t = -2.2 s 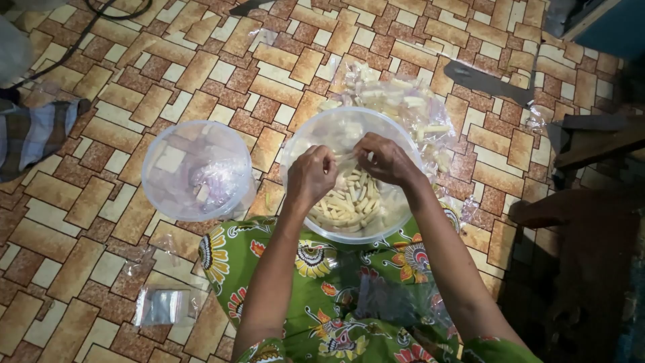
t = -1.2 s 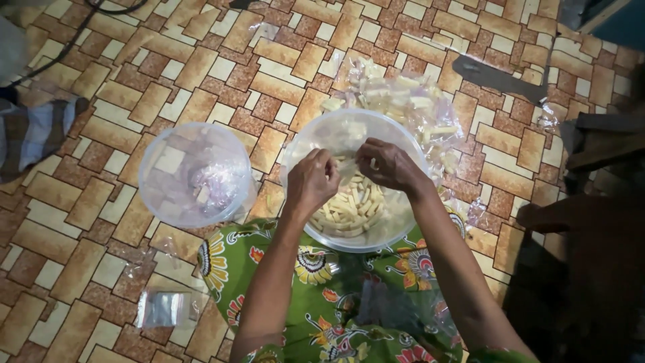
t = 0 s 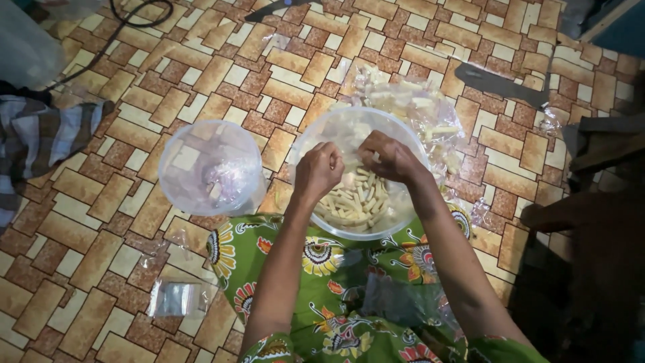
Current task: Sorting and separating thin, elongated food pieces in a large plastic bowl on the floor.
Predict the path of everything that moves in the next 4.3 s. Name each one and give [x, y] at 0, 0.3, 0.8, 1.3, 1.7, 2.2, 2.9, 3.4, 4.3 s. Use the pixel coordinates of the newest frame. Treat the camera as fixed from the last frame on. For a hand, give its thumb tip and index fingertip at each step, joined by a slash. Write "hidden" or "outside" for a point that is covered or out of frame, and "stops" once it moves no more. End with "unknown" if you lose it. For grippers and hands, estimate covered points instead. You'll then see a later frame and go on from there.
small clear bag filled with food sticks: [351, 164] [351, 158] [456, 91] hidden hidden hidden hidden hidden hidden
left hand: [338, 162]/[333, 164] [338, 156]/[335, 143] [343, 158]/[339, 144] [344, 158]/[340, 146] [342, 155]/[338, 146] [339, 159]/[339, 155] stops
right hand: [363, 155]/[362, 153] [364, 147]/[364, 145] [477, 101]/[478, 99] [384, 140]/[381, 132] [346, 172]/[347, 166] [354, 190]/[348, 182] [346, 190]/[344, 183] [431, 138]/[425, 134] [365, 262]/[360, 271]

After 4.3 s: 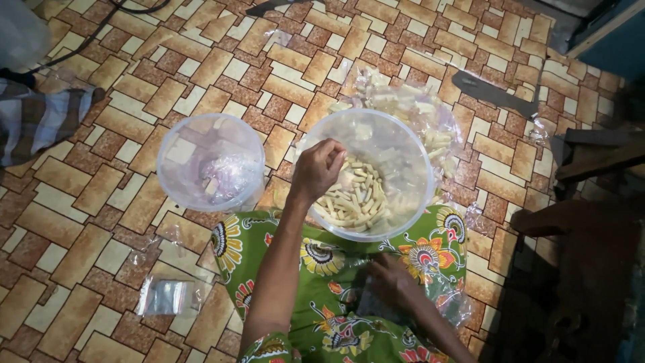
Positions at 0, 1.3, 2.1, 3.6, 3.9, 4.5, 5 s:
empty clear zip bag: [381, 300] [379, 299] [382, 287] [347, 183] [361, 171] [352, 178] [352, 171]
left hand: [345, 154]/[342, 154] [343, 155]/[342, 156] [343, 155]/[341, 156] [344, 164]/[345, 138] [345, 172]/[350, 167] [345, 161]/[346, 162] [336, 152]/[334, 149]
right hand: [365, 263]/[359, 272] [382, 300]/[393, 304] [401, 290]/[396, 290] [352, 143]/[350, 138] [371, 128]/[372, 126] [351, 155]/[352, 140] [355, 142]/[357, 137]

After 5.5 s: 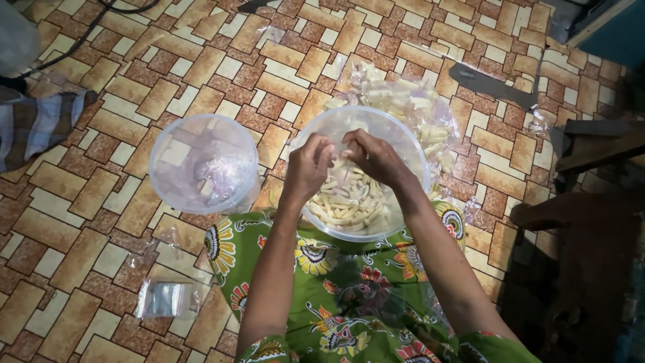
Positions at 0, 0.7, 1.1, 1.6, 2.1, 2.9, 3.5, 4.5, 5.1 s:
left hand: [329, 147]/[330, 148] [321, 141]/[323, 140] [325, 144]/[324, 141] [325, 143]/[322, 141] [325, 143]/[323, 141] [338, 156]/[336, 154] [338, 156]/[335, 148] [345, 159]/[337, 152] [338, 153]/[339, 149]
right hand: [344, 157]/[344, 143] [365, 125]/[365, 125] [372, 122]/[371, 122] [364, 127]/[362, 127] [373, 123]/[371, 121] [362, 134]/[360, 130] [345, 154]/[341, 145] [341, 161]/[341, 158] [338, 163]/[338, 157]

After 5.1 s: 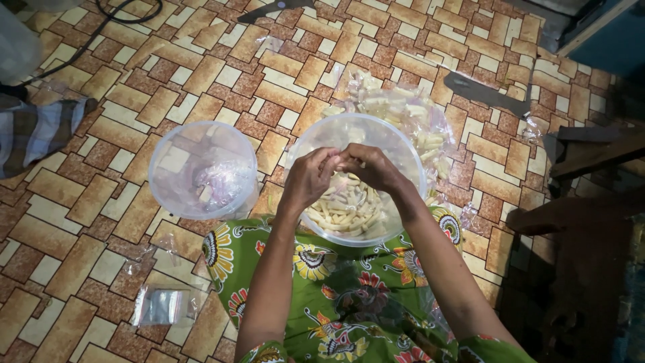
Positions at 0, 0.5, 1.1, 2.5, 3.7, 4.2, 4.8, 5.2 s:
left hand: [336, 159]/[337, 155] [330, 158]/[335, 157] [336, 160]/[333, 163] [338, 158]/[331, 163] [332, 158]/[322, 166] [331, 161]/[321, 167] [336, 154]/[327, 156] [315, 149]/[309, 133]
right hand: [335, 169]/[335, 163] [333, 168]/[334, 160] [333, 177]/[335, 163] [333, 173]/[332, 164] [343, 159]/[343, 154] [337, 161]/[335, 166] [346, 152]/[337, 155] [350, 154]/[343, 149]

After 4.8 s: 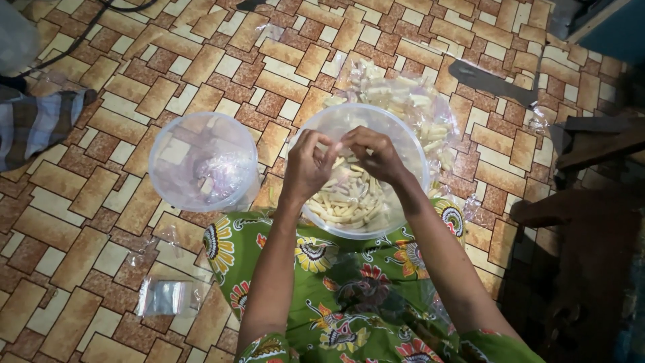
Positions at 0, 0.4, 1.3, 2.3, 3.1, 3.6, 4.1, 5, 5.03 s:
empty clear zip bag: [342, 169] [338, 162] [341, 154] [340, 143] [345, 162] stops
left hand: [337, 145]/[328, 147] [316, 140]/[310, 124] [318, 135]/[320, 136] [321, 132]/[308, 120] [337, 148]/[334, 138] [334, 147]/[331, 147] [334, 151]/[332, 151] stops
right hand: [347, 143]/[339, 146] [352, 145]/[344, 140] [360, 135]/[355, 131] [355, 131]/[356, 119] [346, 152]/[342, 147] [347, 153]/[343, 145] [340, 155]/[338, 142] [344, 156]/[343, 151] [345, 156]/[343, 152]

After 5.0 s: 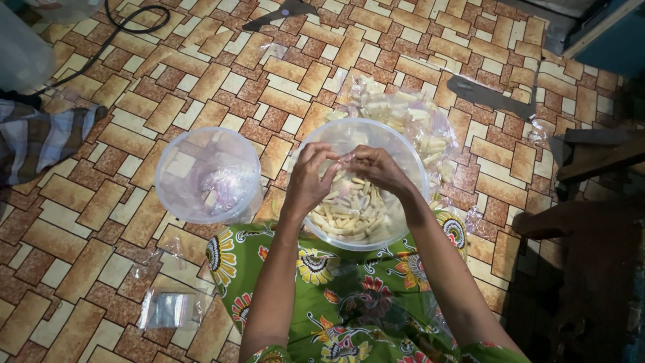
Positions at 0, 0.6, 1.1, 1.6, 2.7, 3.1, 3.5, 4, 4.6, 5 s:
empty clear zip bag: [344, 178] [343, 179] [343, 180] [344, 177] [342, 175] [343, 156] [339, 159] [341, 165] stops
left hand: [337, 168]/[335, 161] [334, 166]/[331, 166] [333, 165]/[331, 163] [333, 168]/[332, 166] [331, 160]/[331, 162] [328, 154]/[326, 157] [329, 156]/[327, 158] [331, 158]/[329, 158] stops
right hand: [345, 170]/[343, 166] [346, 172]/[344, 164] [340, 172]/[338, 165] [346, 170]/[343, 163] [344, 160]/[342, 158] [360, 134]/[356, 136] [348, 174]/[348, 170] [360, 210]/[356, 200] [359, 219]/[346, 210] [366, 208]/[346, 203]

